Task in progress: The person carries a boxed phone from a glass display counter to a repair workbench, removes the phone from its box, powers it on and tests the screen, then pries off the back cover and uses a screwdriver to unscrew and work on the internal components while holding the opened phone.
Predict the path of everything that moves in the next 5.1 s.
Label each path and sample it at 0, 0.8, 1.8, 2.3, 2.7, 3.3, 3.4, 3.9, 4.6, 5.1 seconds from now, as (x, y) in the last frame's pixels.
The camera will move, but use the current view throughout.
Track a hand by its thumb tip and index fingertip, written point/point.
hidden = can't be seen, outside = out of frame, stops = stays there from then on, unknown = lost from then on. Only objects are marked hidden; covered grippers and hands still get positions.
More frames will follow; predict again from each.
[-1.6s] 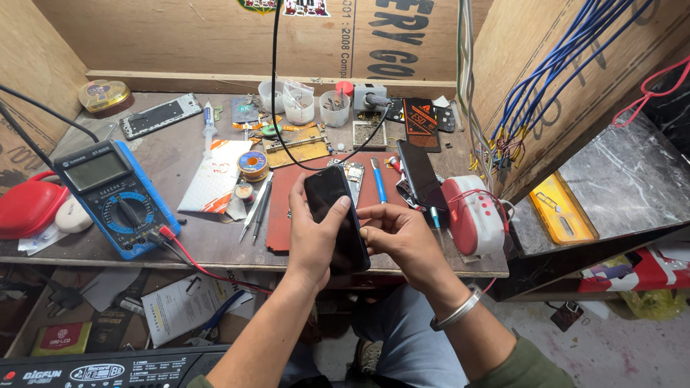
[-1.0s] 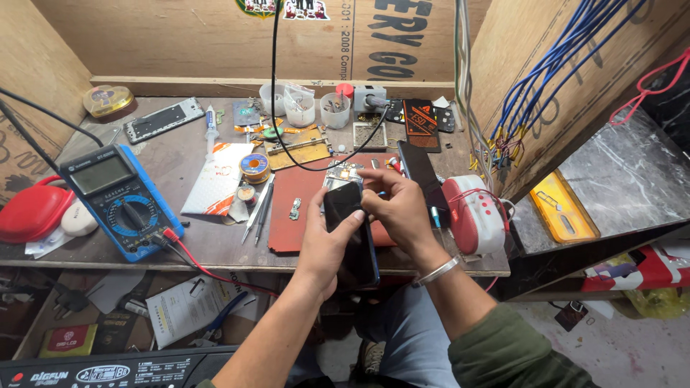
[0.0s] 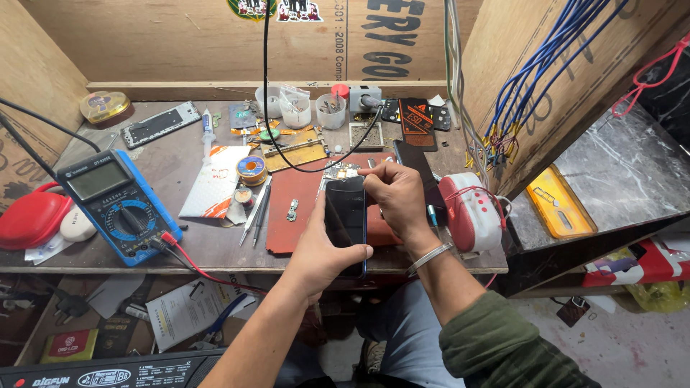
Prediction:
black smartphone body: (346, 223) (334, 218) (339, 211) (340, 212) (341, 215) (345, 219) (346, 221) (340, 222) (336, 226) (328, 220)
left hand: (371, 251)/(325, 187) (350, 239)/(340, 183) (361, 233)/(330, 176) (357, 237)/(337, 177) (356, 238)/(334, 181) (348, 258)/(330, 180) (348, 258)/(334, 180) (343, 251)/(334, 193) (337, 242)/(343, 200) (322, 227)/(351, 202)
right hand: (367, 178)/(359, 177) (367, 172)/(360, 169) (361, 261)/(370, 218) (358, 265)/(369, 222) (371, 233)/(383, 203) (379, 178)/(384, 164) (378, 183)/(377, 169) (376, 185)/(368, 179) (368, 198)/(365, 188) (367, 193)/(363, 186)

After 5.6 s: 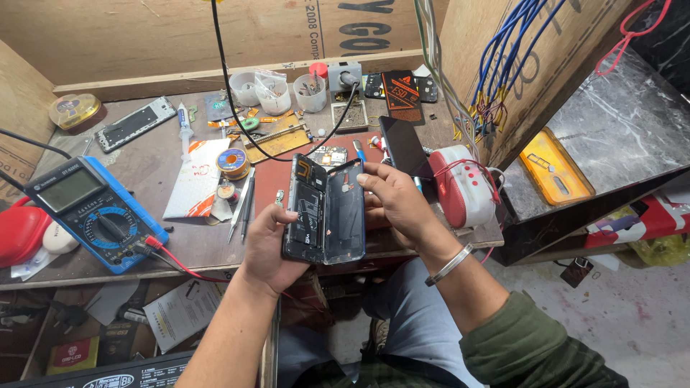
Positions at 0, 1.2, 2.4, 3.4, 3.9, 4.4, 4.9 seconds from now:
black smartphone body: (306, 210) (288, 218) (265, 224) (255, 209) (263, 207) stops
blue phone back cover: (345, 212) (358, 198) (351, 189) (314, 187) stops
black phone with charging cable: (405, 148) (405, 148) (405, 148) (405, 148) (403, 150) (407, 144) (396, 111)
left hand: (291, 212)/(325, 203) (269, 232)/(300, 178) (245, 240)/(266, 180) (238, 224)/(255, 164) (247, 220)/(267, 164) stops
right hand: (362, 176)/(354, 166) (380, 219)/(376, 188) (385, 205)/(388, 183) (355, 222)/(358, 196) (388, 149)/(407, 116) (386, 152)/(415, 110) (371, 115)/(407, 87)

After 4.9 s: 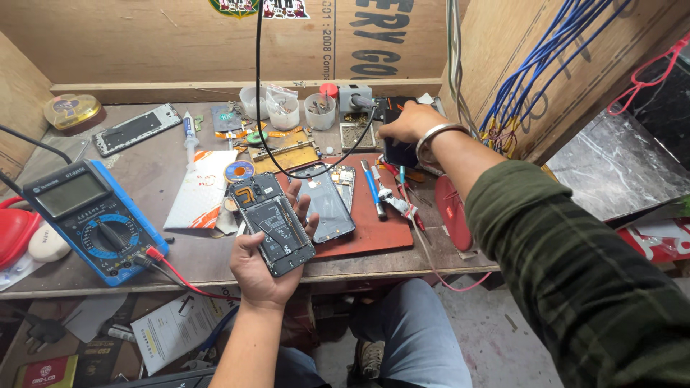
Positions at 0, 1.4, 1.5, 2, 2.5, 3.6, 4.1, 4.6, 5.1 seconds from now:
black smartphone body: (271, 224) (272, 224) (272, 224) (269, 227) (269, 227) (284, 223) (285, 226) stops
silver screwdriver with pink cap: hidden hidden hidden (395, 148) (510, 228) (395, 224) (340, 217) (349, 218) (330, 262)
left hand: (258, 237)/(274, 182) (257, 238)/(276, 183) (258, 239)/(275, 183) (257, 239)/(271, 184) (255, 238)/(270, 185) (248, 216)/(283, 181) (249, 222)/(292, 190) stops
right hand: (375, 137)/(409, 113) (424, 170)/(419, 161) (427, 172)/(419, 157) (404, 159)/(394, 145) (487, 240)/(500, 214) (398, 233)/(412, 187) (337, 224)/(366, 179) (346, 226)/(371, 184) (323, 268)/(330, 250)

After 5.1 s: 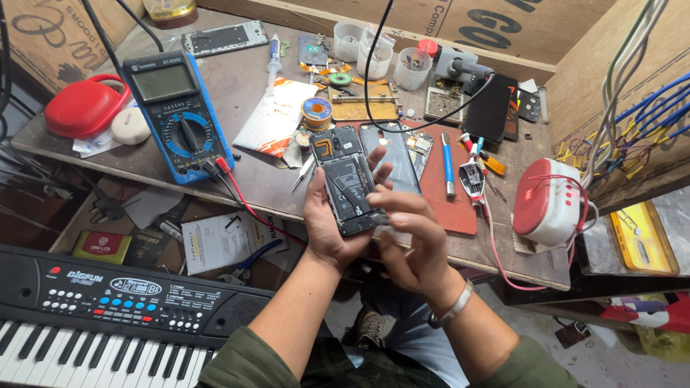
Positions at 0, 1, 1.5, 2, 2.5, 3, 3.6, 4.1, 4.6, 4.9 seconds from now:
silver screwdriver with pink cap: (394, 227) (389, 199) (392, 206) (396, 203) (393, 201) (395, 192) (453, 143) (452, 151) (432, 176) (425, 179)
right hand: (381, 232)/(400, 215) (394, 212)/(405, 182) (394, 210)/(405, 186) (388, 212)/(408, 189) (395, 208)/(411, 181) (375, 212)/(414, 166) (431, 156)/(478, 111) (437, 151)/(434, 150) (415, 189)/(465, 137) (405, 194)/(455, 148)

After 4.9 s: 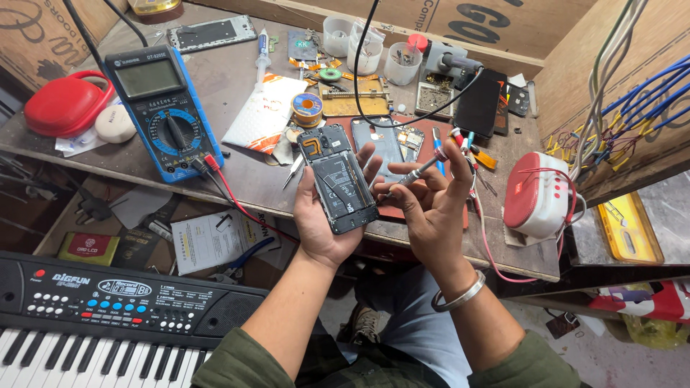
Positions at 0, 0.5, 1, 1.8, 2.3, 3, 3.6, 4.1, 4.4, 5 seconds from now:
silver screwdriver with pink cap: (416, 174) (411, 176) (393, 191) (396, 187) (394, 186) (407, 175) (440, 148) (421, 174) (398, 188) (387, 218)
right hand: (397, 189)/(446, 142) (393, 193)/(435, 146) (395, 203)/(404, 176) (398, 195)/(411, 169) (402, 187)/(410, 161) (395, 193)/(438, 139) (425, 150)/(426, 148) (403, 187)/(448, 135) (380, 203)/(421, 151) (369, 225)/(386, 201)

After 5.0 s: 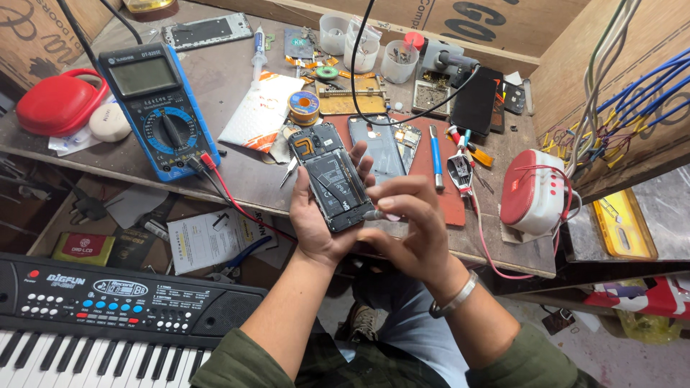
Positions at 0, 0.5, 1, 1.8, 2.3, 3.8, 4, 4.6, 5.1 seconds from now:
black smartphone body: (331, 177) (322, 167) (317, 155) (317, 157) stops
silver screwdriver with pink cap: (385, 216) (381, 193) (363, 168) (363, 175) (394, 155) (388, 158) (387, 158) (380, 167) (380, 166)
left hand: (296, 165)/(342, 142) (291, 153)/(332, 131) (287, 138)/(324, 117) (287, 144)/(321, 122) stops
right hand: (366, 223)/(383, 199) (366, 196)/(373, 173) (370, 170)/(375, 142) (373, 170)/(381, 141) (377, 177)/(425, 121) (377, 174)/(415, 120) (377, 175)/(411, 122) (373, 171)/(389, 137) (391, 160)/(398, 131)

